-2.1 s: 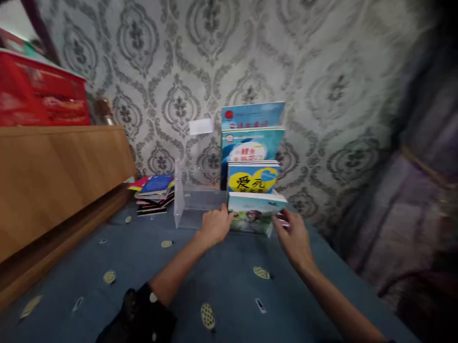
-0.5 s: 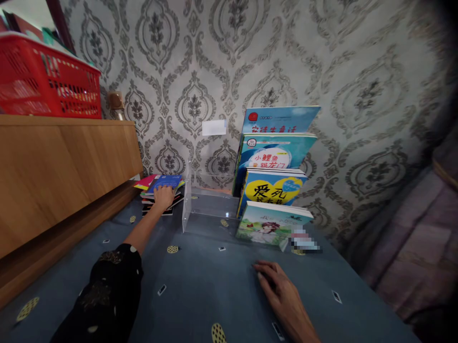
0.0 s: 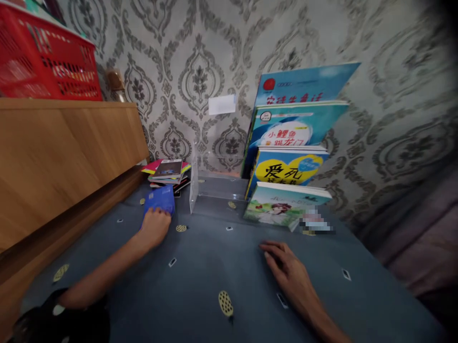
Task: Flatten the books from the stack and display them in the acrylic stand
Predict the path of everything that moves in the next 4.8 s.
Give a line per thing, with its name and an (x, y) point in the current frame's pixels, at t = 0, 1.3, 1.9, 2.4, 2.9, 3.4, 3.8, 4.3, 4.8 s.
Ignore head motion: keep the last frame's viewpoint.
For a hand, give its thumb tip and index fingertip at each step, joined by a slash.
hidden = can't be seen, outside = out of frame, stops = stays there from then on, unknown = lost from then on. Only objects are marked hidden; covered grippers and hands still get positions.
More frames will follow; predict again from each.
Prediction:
blue book with white circle design: (160, 200) (238, 280) (240, 284) (238, 284) (236, 283) (233, 281) (232, 283) (228, 277) (234, 279)
left hand: (164, 218)/(166, 219) (262, 300)/(263, 285) (258, 272)/(257, 254) (259, 271)/(252, 250) (226, 252)/(223, 241) (207, 233)/(217, 226) (205, 234)/(216, 227) (206, 235)/(216, 231) (208, 237)/(216, 232)
right hand: (266, 252)/(258, 251) (259, 265)/(246, 258) (260, 264)/(249, 243) (253, 254)/(243, 231) (250, 253)/(241, 238) (237, 252)/(230, 242) (213, 249)/(205, 240) (209, 289)/(199, 281) (211, 331)/(197, 317)

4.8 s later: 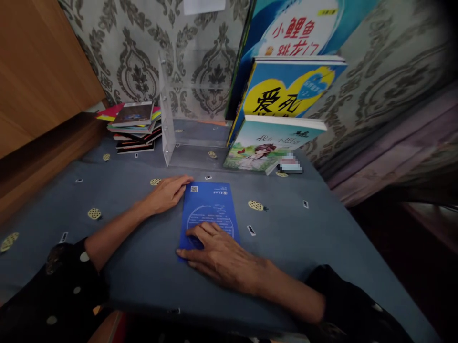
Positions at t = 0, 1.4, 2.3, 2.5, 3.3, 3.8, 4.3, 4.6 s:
blue book with white circle design: (210, 221) (211, 221) (213, 220) (213, 221) (216, 225) (234, 222) (275, 145) (280, 125)
left hand: (185, 186)/(195, 180) (229, 233)/(243, 227) (221, 279)/(243, 254) (219, 268)/(236, 242) (208, 204)/(205, 192) (223, 200)/(224, 186) (253, 156)/(255, 154) (253, 130)/(256, 129)
right hand: (189, 263)/(175, 255) (233, 188)/(224, 178) (225, 204)/(221, 189) (223, 214)/(220, 196) (233, 234)/(227, 224) (259, 210)/(251, 216) (331, 159)/(312, 168) (331, 134)/(311, 140)

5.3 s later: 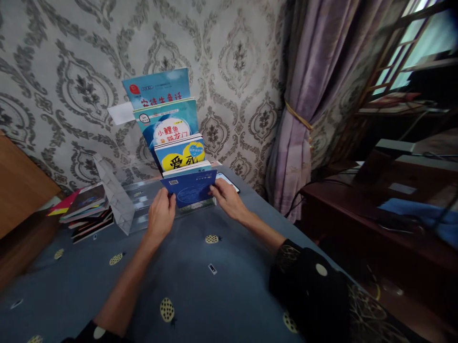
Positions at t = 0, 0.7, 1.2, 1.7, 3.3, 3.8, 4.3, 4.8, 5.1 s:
illustrated novel with brown back cover: (85, 200) (85, 200) (85, 200) (85, 200) (89, 200) (91, 222) (94, 248) (98, 279) (103, 294)
left hand: (173, 195)/(173, 199) (172, 197)/(172, 197) (174, 200)/(174, 199) (156, 216)/(157, 203) (89, 212)/(97, 212) unknown
right hand: (211, 186)/(211, 192) (214, 193)/(209, 183) (213, 194)/(207, 185) (212, 201)/(209, 188) (210, 225)/(203, 221) (210, 226)/(203, 222) (209, 225)/(203, 224) (206, 226)/(200, 225) (204, 228)/(198, 227)

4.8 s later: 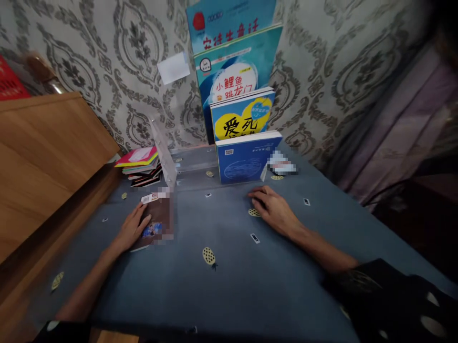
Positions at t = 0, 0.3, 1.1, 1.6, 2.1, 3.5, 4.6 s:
illustrated novel with brown back cover: (152, 220) (156, 231) (225, 248) (225, 248) (225, 249) stops
left hand: (149, 217)/(147, 206) (154, 227)/(151, 213) (222, 246)/(212, 222) (216, 234)/(208, 211) (230, 230)/(224, 208) (239, 222)/(244, 209) (241, 235)/(249, 227)
right hand: (253, 199)/(245, 198) (251, 201)/(243, 199) (241, 211)/(234, 211) (241, 212)/(234, 209) (241, 213)/(235, 209) (247, 210)/(234, 196) (249, 215)/(234, 207)

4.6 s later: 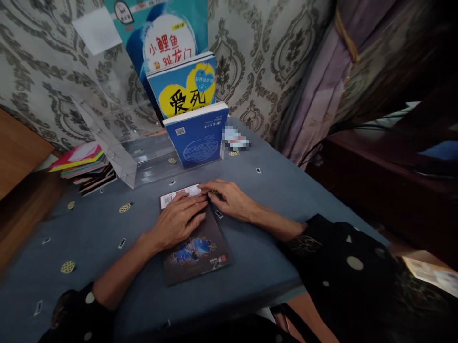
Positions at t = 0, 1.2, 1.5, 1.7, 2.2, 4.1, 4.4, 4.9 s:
illustrated novel with brown back cover: (192, 233) (188, 231) (187, 231) (187, 231) (180, 235) (210, 269) (212, 281) (182, 215)
left hand: (204, 214)/(211, 204) (222, 283)/(229, 258) (225, 301)/(231, 271) (212, 301)/(221, 275) (166, 309)/(178, 286) (183, 310)/(200, 304) (178, 315)/(197, 308) (136, 206)/(150, 213)
right hand: (209, 193)/(195, 189) (232, 246)/(211, 239) (237, 264)/(211, 254) (236, 267)/(211, 259) (223, 273)/(195, 268) (190, 275)/(176, 247) (187, 258)/(180, 250) (218, 189)/(198, 186)

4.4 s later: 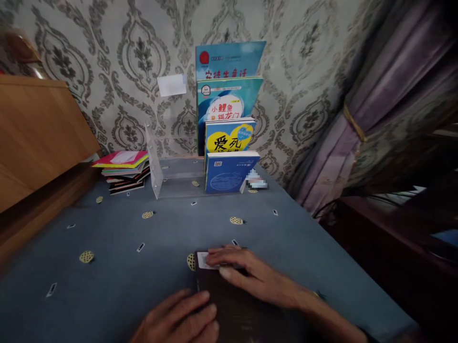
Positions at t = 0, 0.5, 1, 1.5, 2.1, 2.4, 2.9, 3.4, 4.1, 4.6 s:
illustrated novel with brown back cover: (236, 300) (222, 230) (208, 255) (208, 253) (209, 254) (209, 254) (207, 255) (206, 254) (206, 252) (207, 251)
left hand: (200, 327)/(218, 326) (189, 213)/(193, 222) (181, 231)/(181, 230) (181, 230)/(185, 217) (201, 227)/(205, 215) (213, 224)/(216, 213) (217, 223)/(221, 211) (219, 229)/(223, 218) (222, 250)/(230, 238) (226, 269)/(235, 255)
right hand: (219, 270)/(205, 264) (256, 217)/(233, 211) (225, 220)/(217, 214) (220, 218)/(212, 213) (224, 216)/(217, 205) (224, 216)/(217, 205) (226, 216)/(219, 202) (227, 216)/(220, 204) (227, 219)/(217, 210) (231, 233)/(219, 226)

